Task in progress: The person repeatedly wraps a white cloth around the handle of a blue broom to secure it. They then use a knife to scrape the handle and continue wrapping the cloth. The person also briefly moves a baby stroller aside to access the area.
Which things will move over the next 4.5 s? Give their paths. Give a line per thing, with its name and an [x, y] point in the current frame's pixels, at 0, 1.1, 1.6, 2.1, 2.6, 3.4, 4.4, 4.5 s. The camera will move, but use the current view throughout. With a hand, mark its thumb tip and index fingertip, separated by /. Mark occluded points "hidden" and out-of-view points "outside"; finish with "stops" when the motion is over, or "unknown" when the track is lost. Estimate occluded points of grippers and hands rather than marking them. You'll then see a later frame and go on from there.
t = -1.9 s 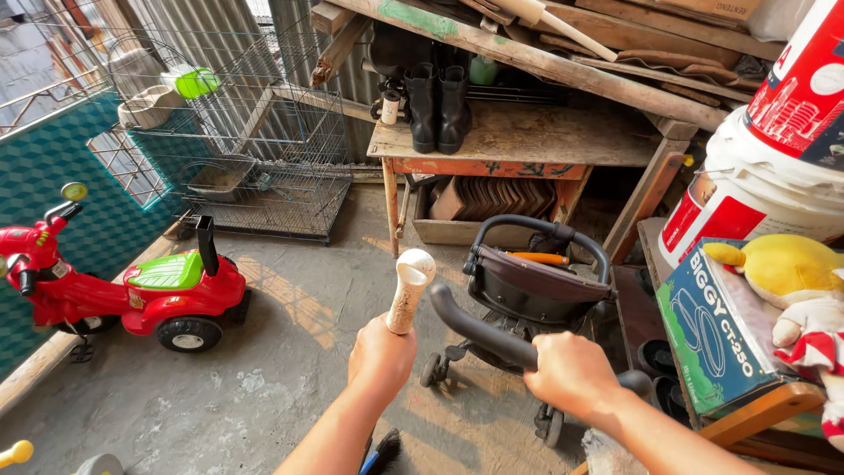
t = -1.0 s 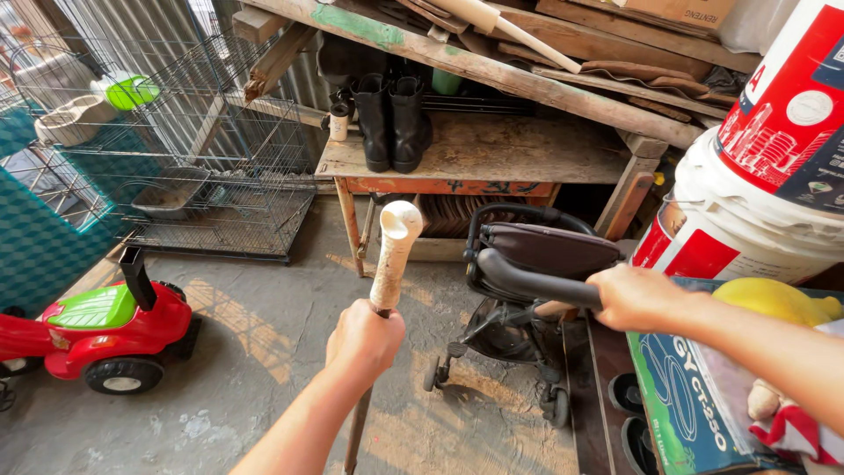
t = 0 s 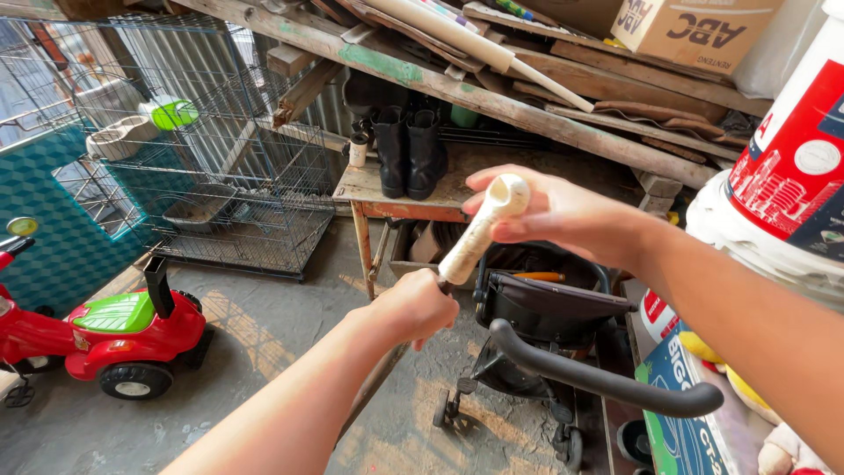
blue broom with white grip: [393, 359] [289, 380] [308, 296] [261, 350] [374, 225] [393, 200] [362, 229] [372, 219]
left hand: [445, 310]/[440, 322] [378, 359]/[374, 367] [378, 299]/[377, 303] [347, 338]/[339, 340] [425, 240]/[425, 235] [447, 202]/[447, 201] [415, 229]/[412, 233] [430, 213]/[427, 217]
right hand: [498, 234]/[475, 214] [345, 289]/[358, 298] [301, 282]/[318, 277] [318, 271]/[334, 281] [369, 215]/[383, 214] [415, 162]/[427, 167] [397, 175]/[416, 182] [419, 154]/[426, 166]

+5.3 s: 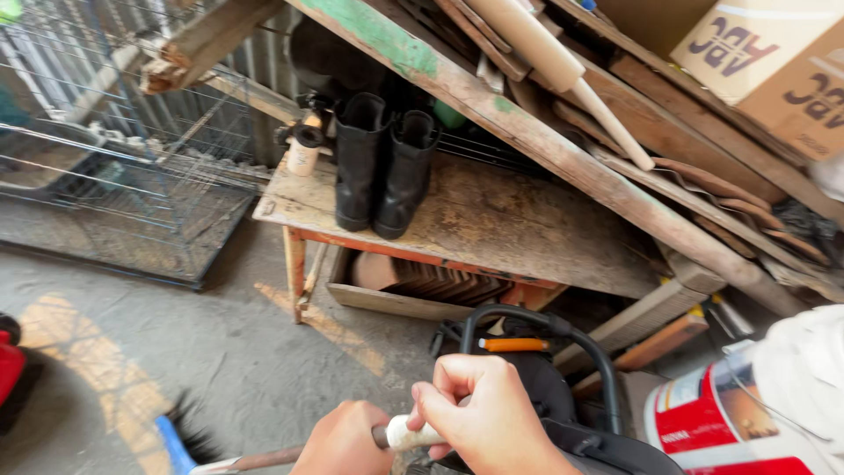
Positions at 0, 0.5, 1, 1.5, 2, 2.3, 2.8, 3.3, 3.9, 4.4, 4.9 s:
blue broom with white grip: [287, 457] [279, 358] outside outside outside outside outside outside outside outside outside
left hand: [387, 440]/[392, 424] [380, 320]/[376, 320] outside [180, 462]/[186, 462] outside outside outside outside outside outside outside
right hand: [410, 387]/[435, 416] [323, 323]/[363, 329] [148, 456]/outside outside outside unknown

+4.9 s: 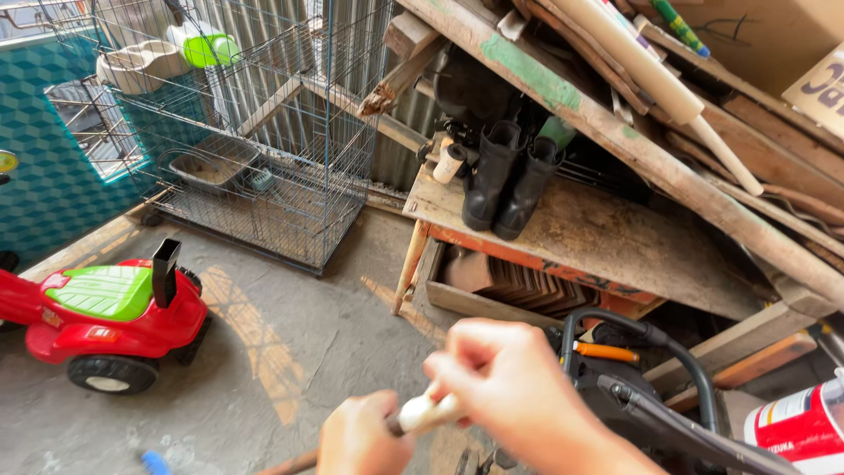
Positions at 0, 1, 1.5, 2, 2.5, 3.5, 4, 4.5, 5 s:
blue broom with white grip: [303, 462] [395, 208] [381, 182] [372, 150] [415, 134] [426, 120] [422, 136] [401, 125] [405, 133]
left hand: [401, 424]/[393, 420] [473, 220]/[480, 219] [419, 236]/[423, 232] [310, 180]/[313, 162] [266, 192]/[265, 179] [302, 189]/[304, 182] [296, 180]/[299, 169] [283, 131]/[268, 101] [267, 147]/[253, 128]
right hand: [437, 366]/[457, 389] [486, 141]/[486, 156] [403, 197]/[419, 200] [365, 206]/[384, 183] [433, 177]/[434, 158] [464, 144]/[459, 132] [453, 157]/[441, 158] [427, 155]/[429, 142] [426, 156]/[435, 144]

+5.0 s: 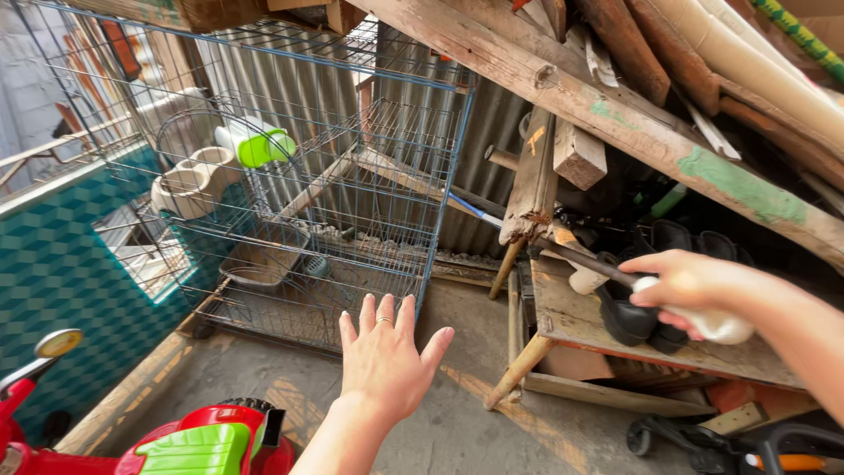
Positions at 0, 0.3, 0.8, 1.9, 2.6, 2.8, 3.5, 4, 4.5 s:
blue broom with white grip: [580, 260] [580, 239] [588, 254] [519, 308] [524, 331] [497, 309] [524, 314] [541, 300] [524, 313]
left hand: [446, 333]/[403, 293] [461, 327]/[419, 285] [457, 334]/[417, 294] [455, 368]/[426, 330] [396, 394]/[372, 347] [392, 395]/[368, 351] [381, 410]/[357, 365] [376, 421]/[352, 373] [380, 414]/[357, 367]
right hand: [635, 301]/[623, 271] [627, 278]/[617, 253] [666, 299]/[651, 269] [571, 358]/[562, 333] [589, 373]/[576, 350] [547, 336]/[541, 334] [595, 328]/[580, 312] [586, 315]/[593, 323] [602, 308]/[584, 295]

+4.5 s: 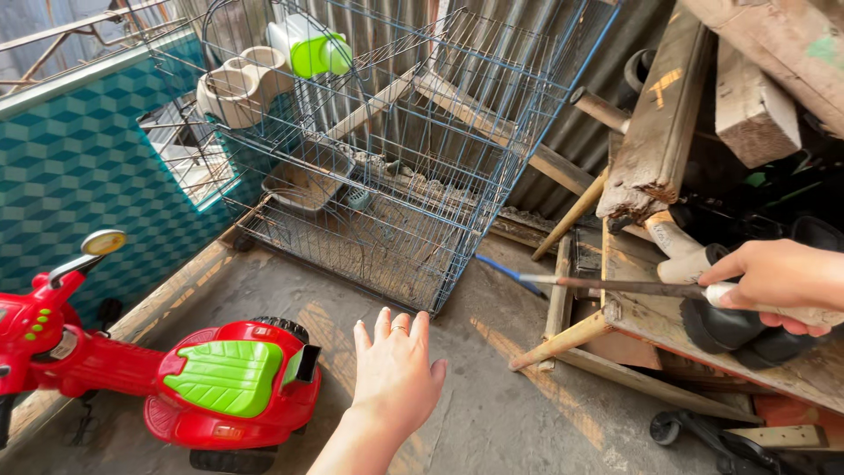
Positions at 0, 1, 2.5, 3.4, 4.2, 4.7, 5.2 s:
blue broom with white grip: [613, 285] [631, 277] [663, 365] [662, 366] [620, 266] [578, 295] [623, 252]
left hand: [439, 366]/[418, 309] [477, 362]/[458, 306] [576, 424]/[549, 362] [568, 410]/[541, 344] [503, 359]/[481, 304] [512, 339]/[488, 291] [524, 325]/[485, 300]
right hand: [727, 301]/[700, 279] [754, 314]/[710, 286] [757, 433]/[751, 427] [755, 401]/[729, 393] [673, 303]/[666, 294] [650, 314]/[634, 303] [688, 275]/[688, 280]

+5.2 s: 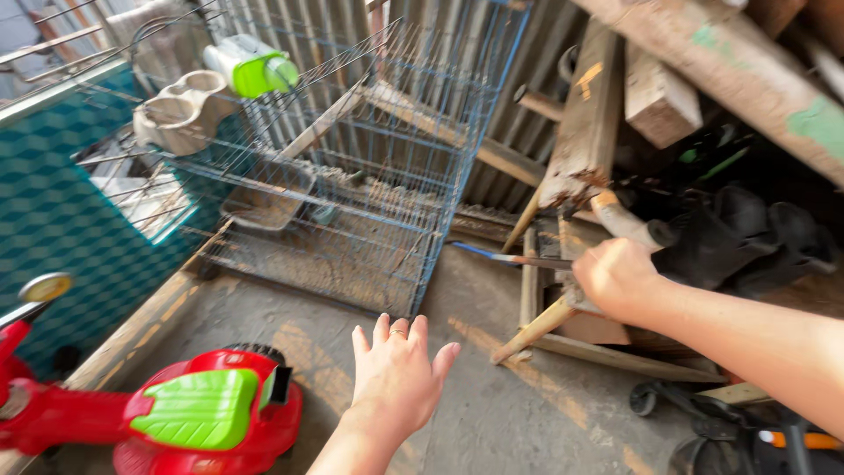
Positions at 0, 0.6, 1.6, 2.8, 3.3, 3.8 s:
blue broom with white grip: [543, 263] [515, 319] [533, 311] [566, 307] [557, 273] [550, 353]
left hand: [453, 349]/[417, 327] [455, 370]/[420, 339] [470, 367]/[435, 337] [466, 348]/[431, 323] [460, 351]/[425, 318] [444, 321]/[407, 290]
right hand: [599, 278]/[600, 282] [616, 331]/[589, 300] [658, 299]/[621, 288] [701, 304]/[663, 286] [612, 281]/[611, 282] [673, 364]/[651, 349]

